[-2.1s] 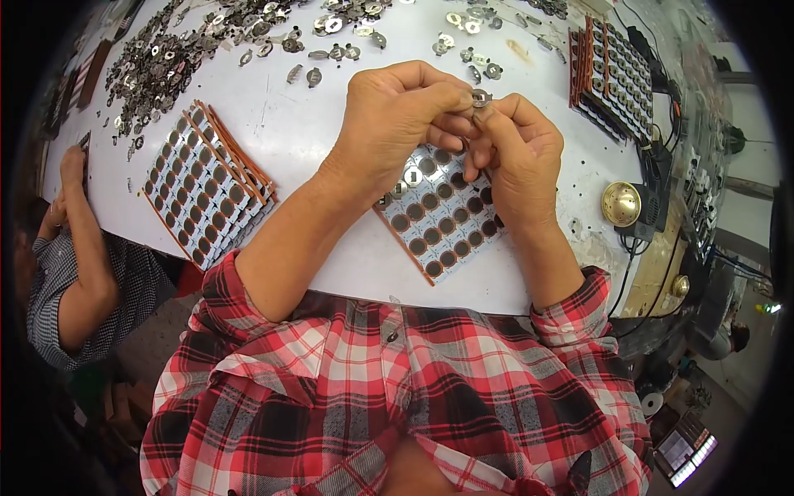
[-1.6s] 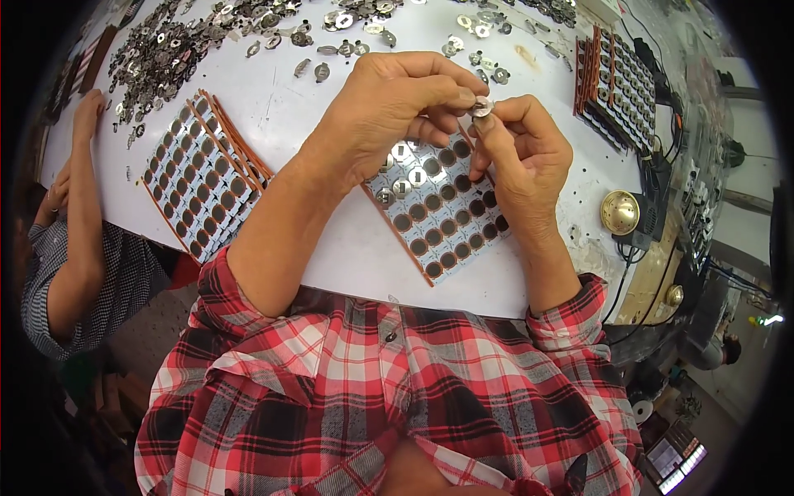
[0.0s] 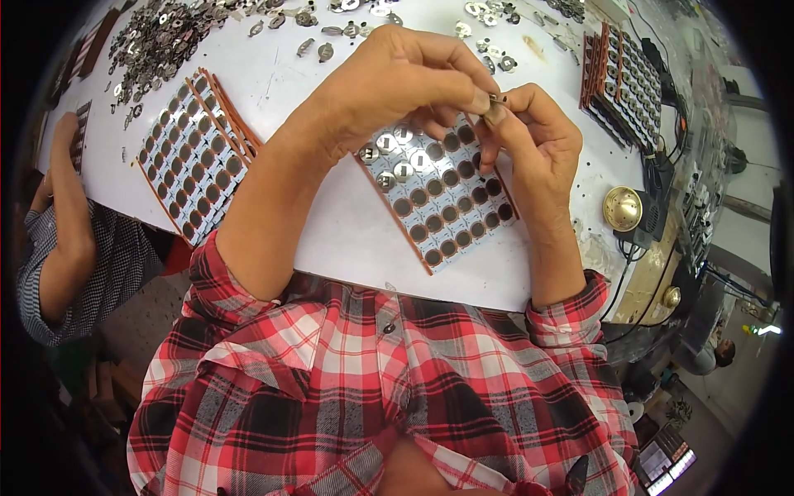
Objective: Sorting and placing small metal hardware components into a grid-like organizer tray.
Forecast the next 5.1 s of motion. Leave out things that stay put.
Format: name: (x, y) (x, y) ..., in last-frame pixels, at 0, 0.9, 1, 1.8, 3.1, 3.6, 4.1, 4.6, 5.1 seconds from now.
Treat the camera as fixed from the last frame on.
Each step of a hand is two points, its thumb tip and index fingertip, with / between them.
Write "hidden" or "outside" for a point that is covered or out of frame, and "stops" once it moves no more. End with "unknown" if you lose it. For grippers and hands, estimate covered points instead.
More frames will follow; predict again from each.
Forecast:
small silver metal disc with tabs: (495, 108) (496, 93) (496, 93) (498, 95) (488, 96) (498, 87) (493, 77) (503, 86) (508, 86)
small silver metal disc with tabs: (494, 100) (495, 83) (494, 83) (494, 92) (485, 92) (496, 83) (489, 73) (501, 82) (501, 79)
left hand: (487, 94)/(491, 91) (483, 75)/(490, 79) (484, 75)/(490, 79) (480, 98)/(492, 72) (475, 80)/(488, 73) (487, 71)/(496, 49) (474, 65)/(477, 48) (492, 86)/(499, 69) (482, 75)/(497, 68)
right hand: (490, 108)/(484, 116) (500, 104)/(509, 91) (494, 106)/(506, 90) (517, 96)/(501, 97) (494, 102)/(490, 101) (511, 94)/(497, 97) (514, 100)/(503, 102) (518, 97)/(507, 91) (526, 94)/(513, 78)

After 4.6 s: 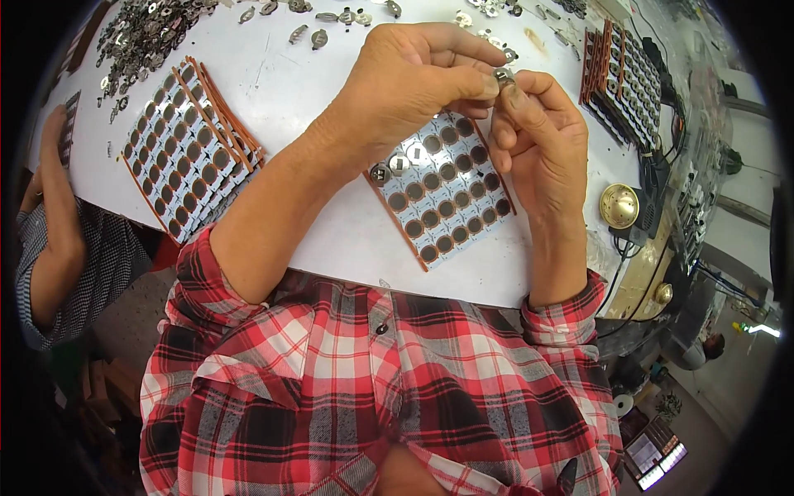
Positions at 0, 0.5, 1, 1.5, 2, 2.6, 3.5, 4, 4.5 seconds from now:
small silver metal disc with tabs: (505, 79) (510, 80) (518, 77) (500, 82) (495, 96) (490, 95) (466, 117) (443, 138) (445, 136)
small silver metal disc with tabs: (502, 76) (503, 72) (483, 53) (473, 50) (469, 52) (479, 65) hidden hidden hidden
left hand: (494, 79)/(501, 62) (484, 68)/(498, 61) (466, 43)/(486, 46) (448, 41)/(481, 48) (458, 45)/(480, 49) (463, 53)/(486, 58) (398, 215)/(417, 215) (424, 234)/(426, 220) (420, 231)/(425, 216)
right hand: (520, 92)/(509, 85) (528, 89)/(515, 72) (534, 88)/(520, 76) (507, 93)/(507, 77) (498, 105)/(506, 91) (493, 101)/(506, 76) (473, 108)/(464, 92) (455, 135)/(453, 126) (456, 137)/(454, 125)

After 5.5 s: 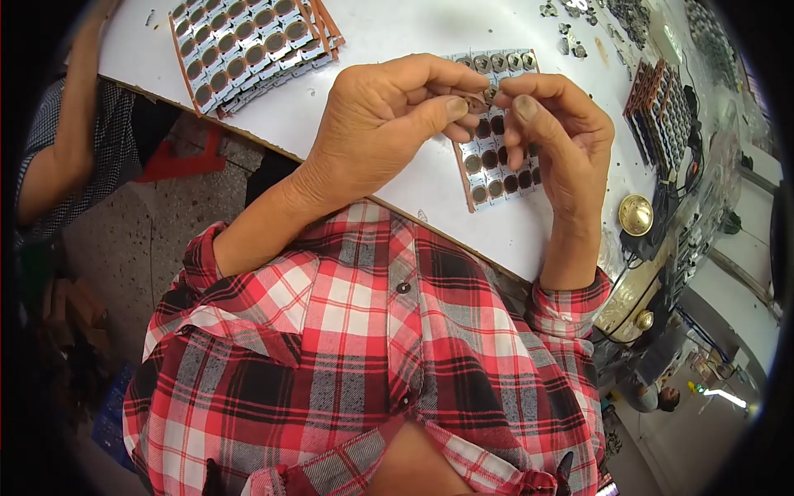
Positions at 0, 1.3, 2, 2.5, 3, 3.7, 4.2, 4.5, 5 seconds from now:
small silver metal disc with tabs: (473, 103) (527, 92) (521, 88) (520, 87) (519, 79) stops
small silver metal disc with tabs: hidden hidden hidden (564, 46) (564, 46) (560, 43) (556, 87) (535, 76) (533, 78)
left hand: (466, 107)/(480, 81) (474, 180)/(501, 131) (471, 208)/(504, 130) (474, 205)/(503, 128) (472, 200)/(502, 123) (469, 194)/(498, 121) stops
right hand: (522, 99)/(505, 83) (536, 93)/(533, 81) (529, 90)/(531, 79) (524, 92)/(522, 82) (558, 67)/(557, 51) (570, 57)/(571, 48) (565, 84)/(557, 79) (544, 81)/(536, 73) (543, 80)/(538, 74)

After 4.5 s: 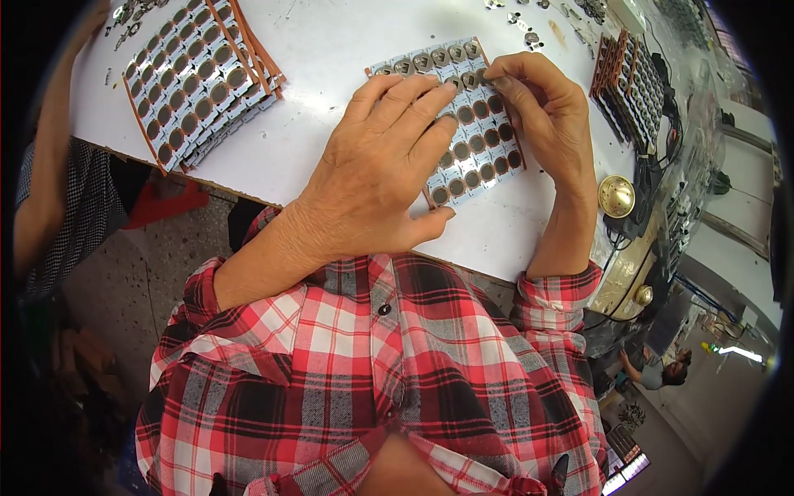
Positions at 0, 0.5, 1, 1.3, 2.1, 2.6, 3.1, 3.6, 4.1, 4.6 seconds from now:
small silver metal disc with tabs: (485, 76) (482, 77) (482, 77) (457, 59) stops
small silver metal disc with tabs: (532, 38) (532, 38) (532, 38) (532, 40) (442, 121) (422, 114) (361, 162) (421, 118) (394, 138) (424, 114)
right hand: (499, 77)/(489, 70) (497, 76)/(492, 71) (493, 80)/(488, 69) (530, 60)/(529, 51) (465, 115)/(455, 83) (445, 105)/(440, 91) (398, 158)/(382, 143) (438, 112)/(427, 96) (439, 121)/(427, 103) (446, 100)/(439, 90)

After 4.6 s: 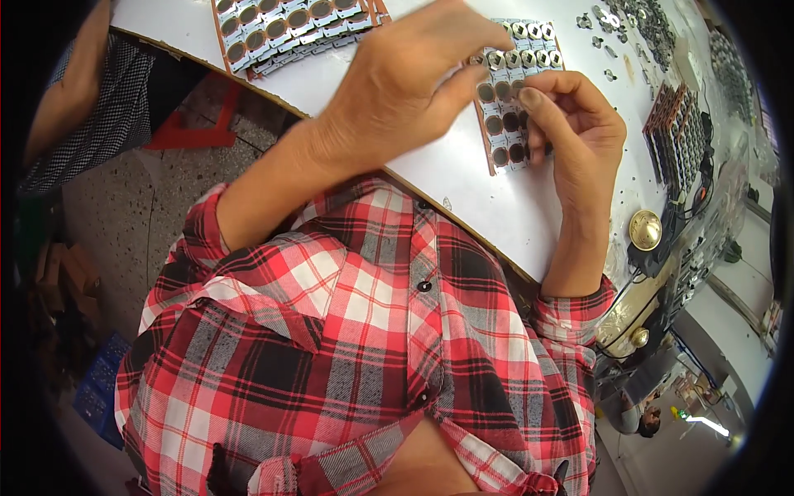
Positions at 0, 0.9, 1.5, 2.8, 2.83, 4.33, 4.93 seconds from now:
small silver metal disc with tabs: (517, 93) (490, 96) (497, 94) stops
small silver metal disc with tabs: (609, 76) (609, 76) (609, 76) (515, 94) (515, 94) hidden hidden
small silver metal disc with tabs: hidden hidden hidden (593, 35) (593, 35) (596, 42) (573, 61)
left hand: (487, 69)/(506, 42) (470, 61)/(497, 34) (459, 79)/(498, 49) (484, 85)/(501, 39) (486, 87)/(501, 38) (481, 116)/(510, 47) (479, 116)/(510, 47)
right hand: (530, 91)/(524, 80) (502, 99)/(501, 89) (603, 78)/(603, 68) (527, 96)/(523, 81) (526, 97)/(523, 82) (597, 57)/(602, 40) (584, 71)/(575, 60)

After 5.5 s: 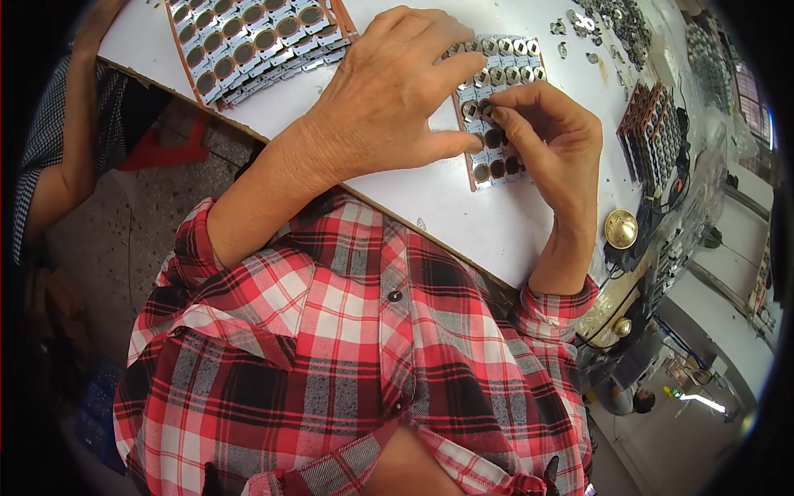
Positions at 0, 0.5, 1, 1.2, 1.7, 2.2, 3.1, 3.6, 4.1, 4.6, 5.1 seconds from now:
small silver metal disc with tabs: (562, 50) (562, 50) (562, 50) (563, 49) (534, 84) (564, 83) (517, 107) (501, 112) stops
left hand: (474, 133)/(487, 53) (474, 134)/(494, 58) (453, 134)/(489, 75) (454, 135)/(491, 76) (455, 122)/(495, 66) (457, 135)/(498, 73) (455, 136)/(496, 79) (459, 148)/(498, 80) (458, 146)/(498, 77) (456, 149)/(489, 79) (454, 149)/(491, 79)
right hand: (498, 112)/(493, 101) (499, 108)/(496, 99) (526, 84)/(525, 73) (569, 62)/(568, 44) (550, 88)/(534, 76) (568, 87)/(566, 77) (518, 102)/(520, 90) (503, 116)/(506, 110) (510, 113)/(513, 107) stops

